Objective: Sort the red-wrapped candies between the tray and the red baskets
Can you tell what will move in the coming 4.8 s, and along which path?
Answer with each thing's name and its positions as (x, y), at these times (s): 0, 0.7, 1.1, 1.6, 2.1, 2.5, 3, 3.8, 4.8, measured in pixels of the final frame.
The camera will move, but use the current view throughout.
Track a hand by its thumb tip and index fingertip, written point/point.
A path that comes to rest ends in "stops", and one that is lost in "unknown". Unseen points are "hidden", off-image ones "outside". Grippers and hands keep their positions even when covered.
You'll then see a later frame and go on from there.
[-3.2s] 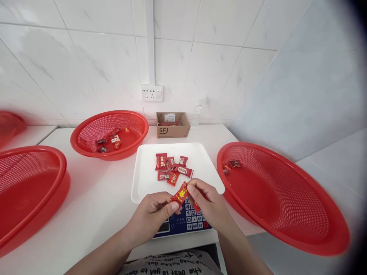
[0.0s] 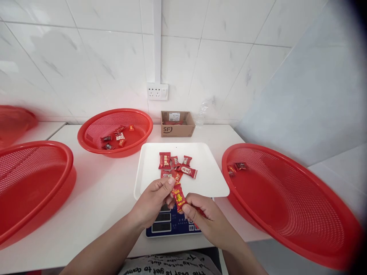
red candy with yellow figure: (179, 198) (191, 202) (192, 199) (191, 182) (185, 182) (188, 179) (188, 179) (187, 177) (195, 172)
orange-red candy with gold lettering: hidden hidden hidden hidden hidden (204, 205) (187, 237) (165, 209) (164, 188)
left hand: (175, 177)/(171, 197) (192, 211)/(180, 220) (192, 205)/(176, 216) (175, 194)/(169, 207) (171, 195)/(169, 204) (179, 208)/(178, 212) (197, 247)/(198, 229) (167, 210)/(167, 211) (166, 181)/(169, 187)
right hand: (182, 203)/(186, 217) (193, 189)/(198, 203) (196, 186)/(200, 201) (195, 170)/(197, 181) (190, 187)/(184, 185) (187, 201)/(179, 187) (191, 230)/(183, 182) (191, 184)/(187, 179) (200, 172)/(198, 165)

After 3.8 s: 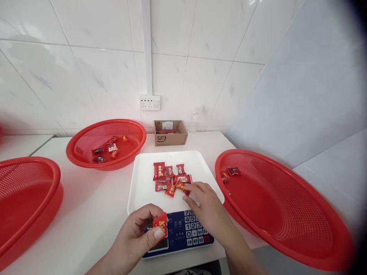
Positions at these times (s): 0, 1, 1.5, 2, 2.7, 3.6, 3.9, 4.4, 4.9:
red candy with yellow figure: (182, 187) (189, 182) stops
orange-red candy with gold lettering: (161, 225) (159, 202) (161, 200) (163, 201) (164, 203) (164, 205) (164, 206) (164, 207) (165, 209)
left hand: (163, 227)/(163, 227) (161, 194)/(164, 200) (165, 199)/(167, 199) (167, 200)/(170, 197) (169, 203)/(172, 198) (170, 205)/(173, 199) (170, 207)/(173, 200) (169, 208)/(173, 204) (169, 210)/(172, 206)
right hand: (186, 194)/(182, 190) (195, 182)/(193, 174) stops

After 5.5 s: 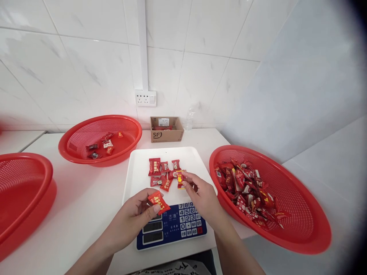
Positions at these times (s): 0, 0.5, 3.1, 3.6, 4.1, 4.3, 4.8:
orange-red candy with gold lettering: (158, 202) (159, 203) (230, 192) (228, 191) (219, 189) (217, 183) (215, 187)
red plastic mesh basket: (18, 199) (18, 199) hidden hidden (53, 191) stops
right hand: (184, 181)/(180, 173) (190, 190)/(177, 187) (223, 192)/(223, 189) (222, 192)/(223, 188) (216, 189)/(216, 186) (213, 184)/(213, 181) (218, 184)/(215, 179)

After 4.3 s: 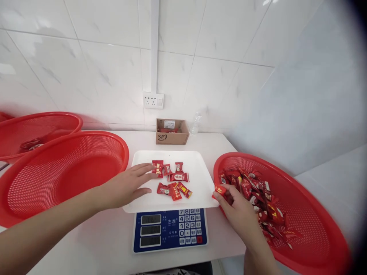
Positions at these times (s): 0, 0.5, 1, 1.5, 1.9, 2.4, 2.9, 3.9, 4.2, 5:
small dark red candy with white print: (163, 189) (160, 187) (75, 166) stops
large dark red square candy: (157, 169) (157, 169) (157, 169) (158, 166) (135, 172) (100, 179) (89, 188) (61, 209) stops
orange-red candy with gold lettering: (175, 192) (175, 192) (175, 192) (175, 192) (175, 192) (175, 192) (175, 191) (166, 183) (147, 184) (100, 186)
left hand: (149, 189)/(157, 177) (160, 188)/(161, 186) (137, 175)/(138, 162) (172, 180)/(172, 173) (168, 165)/(161, 164) (114, 164)/(107, 167) (183, 200)/(182, 187) (159, 191)/(173, 187) (132, 175)/(145, 172) (178, 188)/(184, 189)

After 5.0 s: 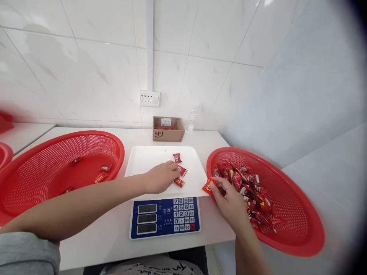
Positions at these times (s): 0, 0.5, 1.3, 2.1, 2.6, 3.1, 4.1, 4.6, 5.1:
red candy with yellow figure: (179, 182) (165, 175) (159, 168) (161, 168) (162, 171) (163, 173) (166, 169) stops
orange-red candy with gold lettering: (209, 186) (188, 197) (166, 185) (172, 185) (175, 185) (174, 186) (172, 187) (171, 189) hidden
left hand: (173, 179)/(179, 180) (161, 175)/(170, 171) (157, 159)/(160, 160) (158, 157)/(155, 167) (159, 159)/(154, 170) (161, 161)/(157, 172) (164, 172)/(167, 156) stops
right hand: (212, 183)/(211, 180) (186, 177)/(180, 181) (160, 168)/(158, 177) (161, 173)/(161, 184) (162, 177)/(164, 189) (163, 178)/(163, 190) (168, 171)/(165, 178) (166, 172)/(165, 182) (167, 172)/(165, 184)

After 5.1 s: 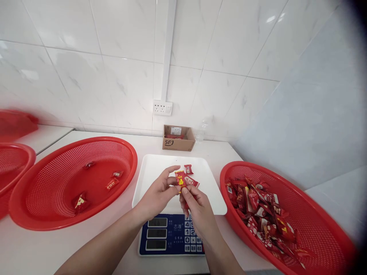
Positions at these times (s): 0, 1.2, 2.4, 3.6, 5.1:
red candy with yellow figure: (181, 180) (173, 175) (172, 176) (170, 179) (162, 179)
long red candy with white label: (192, 182) (190, 181) (187, 182) (186, 171) (181, 187)
small red candy with white patch: (188, 169) (188, 169) (188, 169) hidden (186, 189)
left hand: (183, 185)/(182, 168) (175, 178)/(179, 174) (173, 176)/(177, 172) (172, 179)/(175, 176) (173, 183)/(171, 177)
right hand: (182, 186)/(180, 197) (192, 182)/(189, 177) (189, 185)/(186, 178) (189, 174)/(185, 169) (181, 189)/(180, 184)

